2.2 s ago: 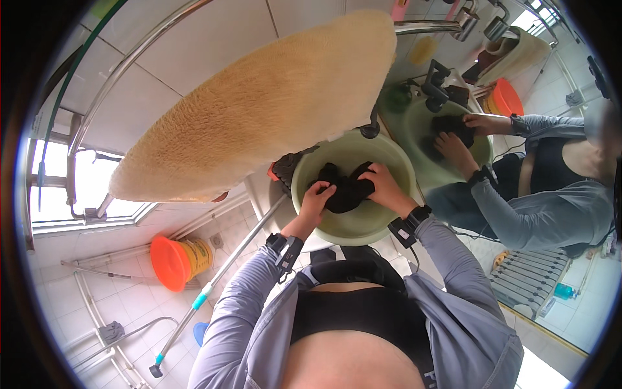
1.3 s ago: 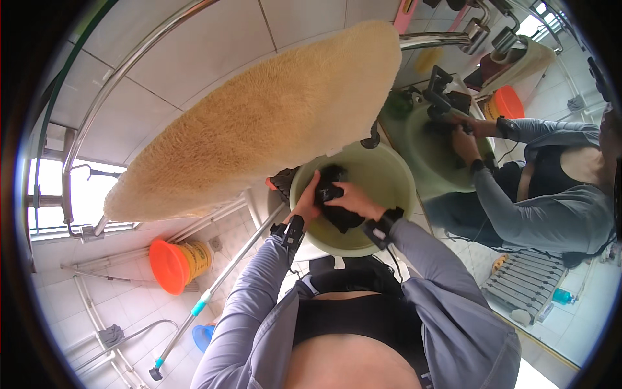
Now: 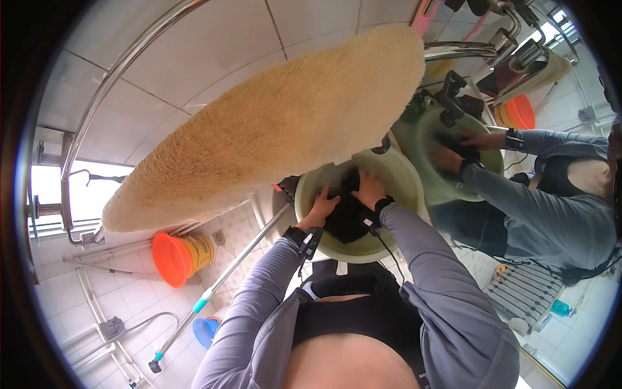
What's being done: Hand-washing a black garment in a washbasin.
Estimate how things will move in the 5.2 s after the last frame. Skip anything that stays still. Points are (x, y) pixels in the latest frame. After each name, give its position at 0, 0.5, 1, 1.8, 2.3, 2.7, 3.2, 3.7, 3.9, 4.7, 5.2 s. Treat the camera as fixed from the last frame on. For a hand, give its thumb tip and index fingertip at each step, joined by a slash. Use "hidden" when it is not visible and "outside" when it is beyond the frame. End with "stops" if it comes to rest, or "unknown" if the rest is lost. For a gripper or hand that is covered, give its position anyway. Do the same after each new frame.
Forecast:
left hand: (339, 194)/(329, 183) (345, 211)/(345, 179) (342, 187)/(348, 190) (339, 207)/(341, 191) (330, 186)/(340, 185) (344, 194)/(350, 193) (338, 203)/(329, 190) (343, 209)/(341, 191) (332, 179)/(342, 179) (334, 187)/(344, 190) (346, 220)/(340, 212)
right hand: (354, 195)/(361, 170) (335, 210)/(338, 198) (361, 179)/(363, 171) (357, 198)/(360, 175) (324, 221)/(331, 209) (343, 193)/(346, 192) (371, 186)/(373, 171) (355, 197)/(359, 175) (335, 203)/(341, 184) (354, 177)/(358, 170) (378, 204)/(375, 190)

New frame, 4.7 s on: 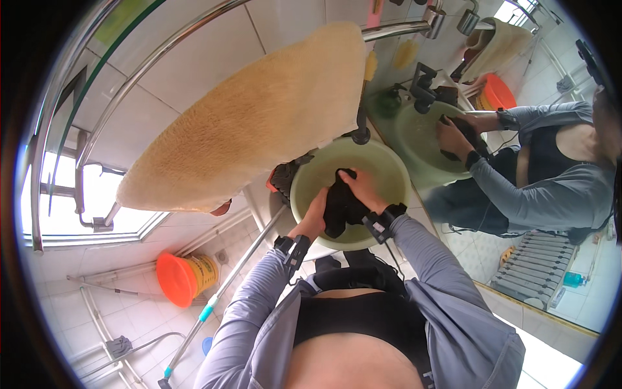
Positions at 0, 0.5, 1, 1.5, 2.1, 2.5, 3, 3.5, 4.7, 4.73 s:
black garment: (340, 203) (351, 199) (346, 203) (335, 197) (345, 198) (344, 187) (344, 194) (335, 197) (342, 200) (342, 200)
left hand: (327, 186)/(336, 188) (341, 215)/(335, 210) (339, 209)/(333, 195) (328, 180)/(337, 182) (330, 186)/(335, 189) (338, 214)/(326, 195) (343, 200)/(336, 185) (328, 183)/(337, 181) (343, 223)/(338, 200) (343, 222)/(338, 200)
right hand: (343, 173)/(347, 167) (370, 197)/(366, 185) (350, 193)/(353, 177) (321, 204)/(328, 192) (354, 171)/(357, 168) (364, 195)/(364, 182) (345, 192)/(348, 179) (323, 203)/(329, 193) (351, 205)/(348, 180) (351, 203)/(348, 180)

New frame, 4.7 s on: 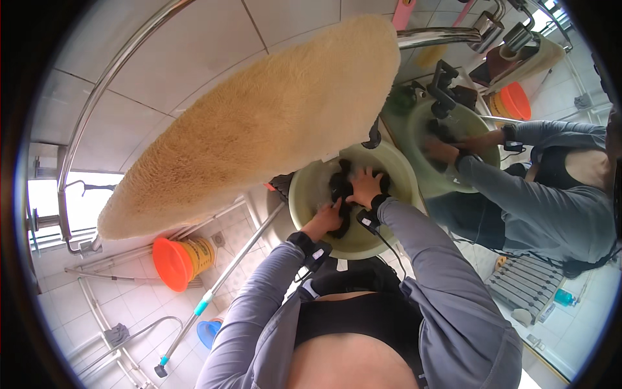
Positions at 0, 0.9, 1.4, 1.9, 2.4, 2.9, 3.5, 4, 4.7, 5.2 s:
black garment: (343, 196) (336, 209) (344, 198) (342, 193) (332, 197) (342, 205) (345, 190) (336, 195) (343, 208) (350, 203)
left hand: (342, 220)/(339, 196) (341, 189)/(348, 182) (332, 198)/(322, 185) (332, 205)/(332, 192) (328, 175)/(342, 180) (331, 184)/(338, 183) (340, 209)/(334, 183) (335, 181)/(333, 173) (336, 180)/(345, 183) (335, 202)/(326, 194)
right hand: (352, 201)/(351, 176) (334, 195)/(340, 185) (359, 193)/(365, 176) (346, 187)/(352, 173) (320, 201)/(327, 191) (339, 180)/(344, 176) (348, 195)/(356, 171) (339, 186)/(343, 176) (345, 180)/(347, 180) (366, 191)/(367, 184)

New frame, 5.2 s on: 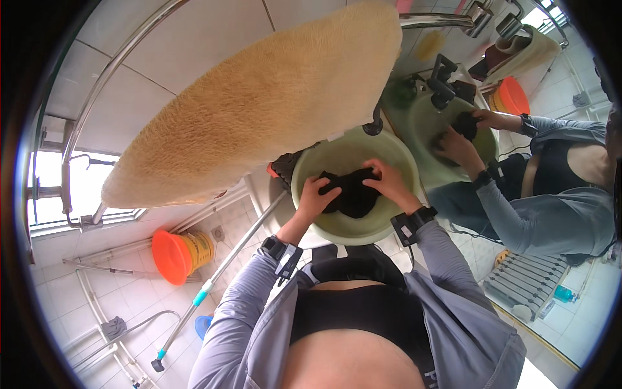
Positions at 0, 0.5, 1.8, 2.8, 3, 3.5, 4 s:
black garment: (351, 192) (334, 183) (349, 177) (347, 189) (339, 189) (346, 189) (342, 184)
left hand: (336, 191)/(328, 183) (326, 161)/(328, 160) (342, 166)/(349, 161) (346, 179)/(345, 161) (334, 158)/(339, 157) (344, 165)/(349, 169) (339, 189)/(340, 172)
right hand: (367, 180)/(368, 174) (355, 184)/(358, 172) (328, 182)/(335, 175) (357, 166)/(361, 157) (338, 172)/(342, 169) (349, 162)/(352, 160) (351, 178)/(357, 163)

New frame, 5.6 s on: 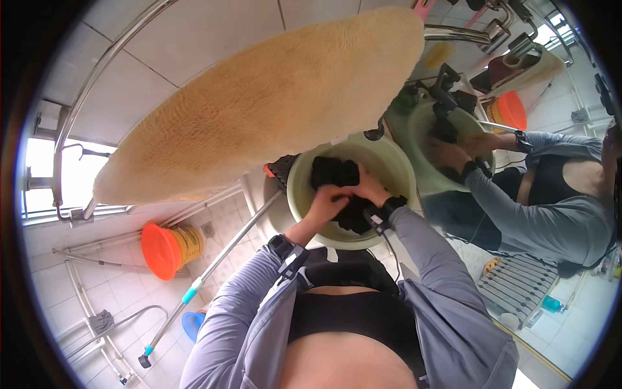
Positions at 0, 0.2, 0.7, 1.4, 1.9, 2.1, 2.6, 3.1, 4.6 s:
black garment: (344, 190) (337, 190) (336, 195) (352, 186) (346, 179) (334, 186) (336, 200) (346, 188) (346, 190)
left hand: (347, 201)/(347, 190) (329, 177)/(319, 163) (336, 168)/(342, 169) (318, 182)/(319, 172) (337, 186)/(329, 176) (328, 174)/(328, 165) (340, 176)/(341, 166) (326, 179)/(317, 173) (325, 179)/(318, 175)
right hand: (349, 192)/(354, 170) (342, 193)/(347, 167) (327, 202)/(328, 187) (374, 171)/(379, 165) (352, 179)/(352, 163) (329, 181)/(330, 172) (337, 172)/(341, 173) (357, 166)/(369, 154) (364, 165)/(370, 160)

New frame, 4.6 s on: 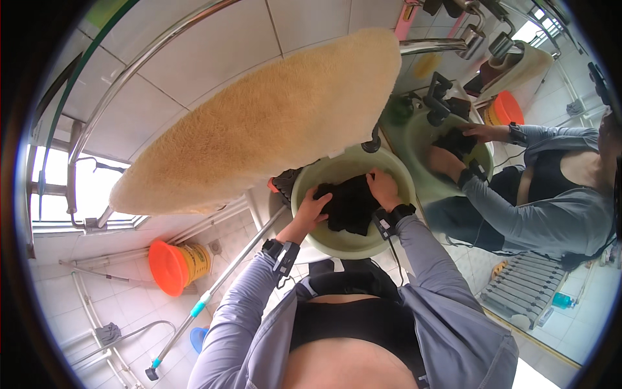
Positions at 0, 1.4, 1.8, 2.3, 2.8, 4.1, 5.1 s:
black garment: (349, 202) (342, 215) (345, 203) (344, 205) (344, 200) (337, 208) (343, 216)
left hand: (329, 192)/(322, 189) (336, 189)/(342, 188) (330, 198)/(318, 187) (334, 207)/(333, 190) (337, 185)/(346, 186) (333, 204)/(324, 188) (335, 187)/(342, 187)
right hand: (366, 178)/(371, 172) (344, 183)/(346, 184) (356, 187)/(360, 178) (348, 190)/(354, 175) (325, 208)/(331, 202) (345, 200)/(346, 177) (338, 190)/(344, 186)

